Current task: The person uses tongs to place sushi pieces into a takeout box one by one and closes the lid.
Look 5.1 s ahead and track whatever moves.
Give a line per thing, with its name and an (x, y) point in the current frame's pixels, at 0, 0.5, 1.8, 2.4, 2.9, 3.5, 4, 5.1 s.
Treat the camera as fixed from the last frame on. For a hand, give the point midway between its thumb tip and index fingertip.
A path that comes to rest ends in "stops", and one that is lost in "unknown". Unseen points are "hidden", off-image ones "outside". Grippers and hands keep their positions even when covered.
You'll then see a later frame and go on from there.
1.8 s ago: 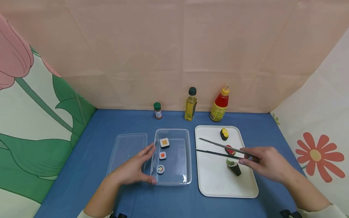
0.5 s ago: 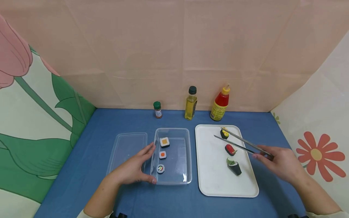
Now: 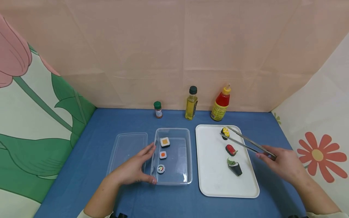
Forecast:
metal tongs: (249, 144) (249, 147) (246, 146) (243, 145) (237, 144) (229, 142) (220, 140) (205, 134)
yellow corn-topped sushi: (225, 133) (225, 133) (225, 134) (219, 133) (211, 134) (203, 134) (193, 134) (181, 136)
right hand: (257, 152) (255, 155) (253, 154) (250, 153) (244, 151) (238, 149) (228, 146) (213, 136)

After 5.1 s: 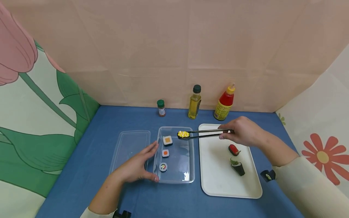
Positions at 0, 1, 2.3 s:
metal tongs: (208, 133) (197, 131) (192, 130)
right hand: (216, 136) (203, 128) (198, 126)

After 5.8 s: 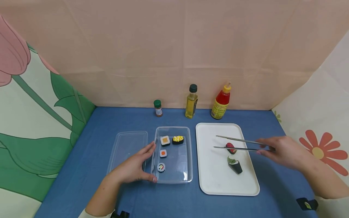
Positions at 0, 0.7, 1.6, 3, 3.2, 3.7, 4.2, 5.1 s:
metal tongs: (244, 145) (256, 151) (258, 152) (240, 142) (237, 141) (229, 138) (219, 137) (200, 139)
red roe-topped sushi: (231, 148) (231, 148) (232, 148) (212, 140) (208, 140) (201, 138) (192, 139) (176, 146)
right hand: (254, 150) (265, 156) (268, 158) (250, 146) (247, 144) (240, 141) (229, 140) (209, 140)

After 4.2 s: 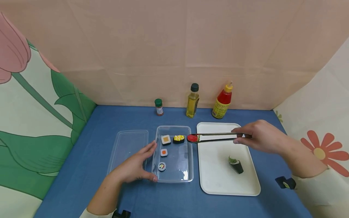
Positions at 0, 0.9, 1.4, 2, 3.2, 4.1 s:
metal tongs: (220, 137) (201, 139) (195, 141) (191, 142) (199, 142) (221, 146)
red roe-topped sushi: (193, 139) (178, 145) (177, 148) (176, 151) stops
right hand: (231, 140) (210, 140) (204, 139) (198, 140) (211, 141) (232, 149)

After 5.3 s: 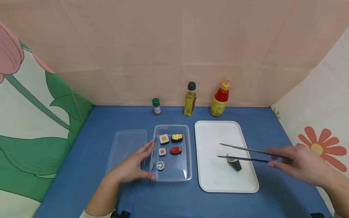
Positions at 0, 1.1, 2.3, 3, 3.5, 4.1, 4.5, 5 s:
metal tongs: (255, 156) (270, 168) (262, 160) (249, 153) (237, 148) (222, 145) (210, 147) (199, 151)
cone-shaped sushi hand roll: (234, 163) (234, 163) (227, 158) (215, 152) (204, 149) (191, 150) (183, 152) (178, 158)
right hand: (265, 161) (281, 173) (271, 166) (258, 158) (246, 152) (232, 148) (220, 148) (208, 150)

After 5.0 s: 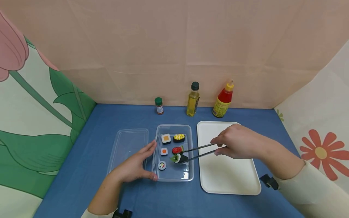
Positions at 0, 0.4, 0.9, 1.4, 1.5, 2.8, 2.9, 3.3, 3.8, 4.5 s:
metal tongs: (202, 151) (196, 155) (190, 157) (193, 155) (194, 154) (222, 152) (225, 153) (237, 157) (253, 157) (275, 157)
right hand: (211, 151) (205, 153) (200, 154) (204, 152) (205, 151) (233, 157) (235, 159) (248, 165) (262, 167) (283, 167)

